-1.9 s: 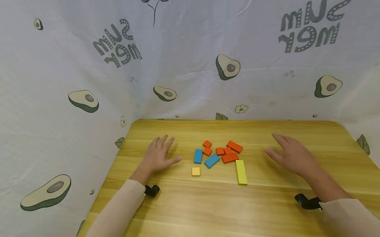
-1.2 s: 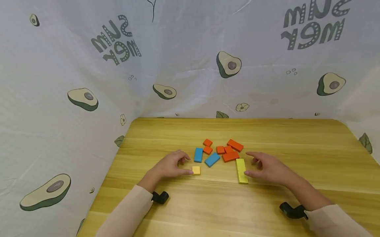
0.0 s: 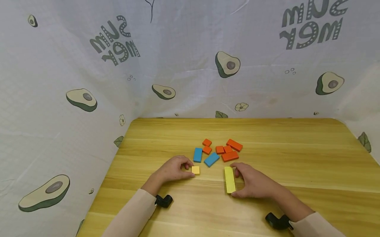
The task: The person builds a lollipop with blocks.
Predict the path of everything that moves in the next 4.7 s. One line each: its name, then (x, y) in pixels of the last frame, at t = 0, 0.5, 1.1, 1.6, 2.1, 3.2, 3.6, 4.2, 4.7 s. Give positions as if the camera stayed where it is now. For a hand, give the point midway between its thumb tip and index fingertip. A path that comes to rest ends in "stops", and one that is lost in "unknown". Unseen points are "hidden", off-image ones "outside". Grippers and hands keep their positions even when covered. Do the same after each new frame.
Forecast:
long yellow block: (230, 180) (220, 186) stops
small yellow square block: (195, 170) (196, 170) (198, 170) (208, 170) (215, 168) (220, 169) stops
left hand: (200, 174) (200, 173) (202, 173) (213, 172) (220, 170) (224, 170) (224, 170) (228, 175) (229, 178)
right hand: (238, 182) (229, 189) (230, 189) (230, 189) (230, 189) (230, 190) (230, 190) (231, 190) (232, 186)

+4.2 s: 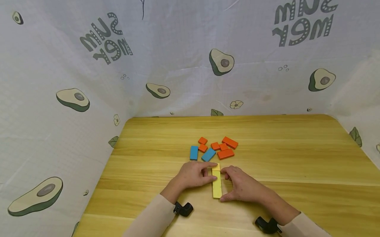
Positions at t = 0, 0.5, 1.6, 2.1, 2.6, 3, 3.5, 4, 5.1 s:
orange rectangular block: (226, 154) (226, 154) (225, 154) (224, 157) (218, 159) stops
right hand: (227, 187) (228, 183) (237, 154) (236, 158) (230, 161) (228, 163) (229, 164) (229, 164) (229, 155)

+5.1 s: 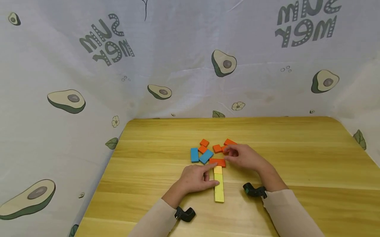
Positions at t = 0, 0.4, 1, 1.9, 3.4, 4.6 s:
small orange square block: (217, 149) (217, 149) (218, 150) (212, 155) stops
right hand: (231, 157) (227, 149) (228, 151) (222, 158) (232, 146) (231, 152)

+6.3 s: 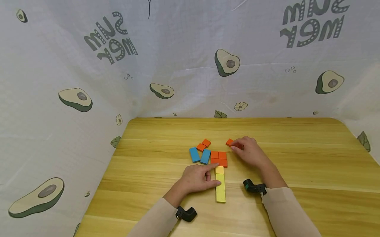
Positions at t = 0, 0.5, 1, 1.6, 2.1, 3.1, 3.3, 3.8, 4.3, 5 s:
orange rectangular block: (231, 143) (234, 145) (236, 147) (233, 150) (230, 152) stops
left hand: (227, 175) (228, 175) (228, 175) (227, 175) (228, 175) (228, 175) (227, 175) (227, 173) (214, 157) (214, 154)

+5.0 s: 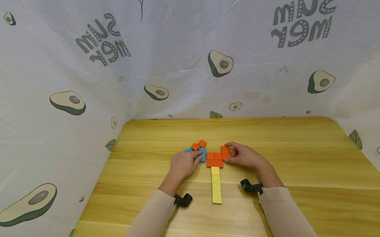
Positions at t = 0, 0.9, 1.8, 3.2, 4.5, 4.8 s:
left hand: (210, 155) (211, 153) (212, 152) (206, 142) stops

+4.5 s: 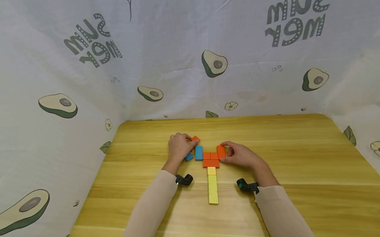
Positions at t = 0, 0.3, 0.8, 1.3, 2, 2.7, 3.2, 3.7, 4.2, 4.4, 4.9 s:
small orange square block: (195, 140) (194, 139) (203, 139) (213, 149) stops
left hand: (202, 141) (202, 142) (210, 143) (220, 149) (220, 148) (220, 148) (220, 147) (205, 143) (199, 145) (198, 145) (196, 146)

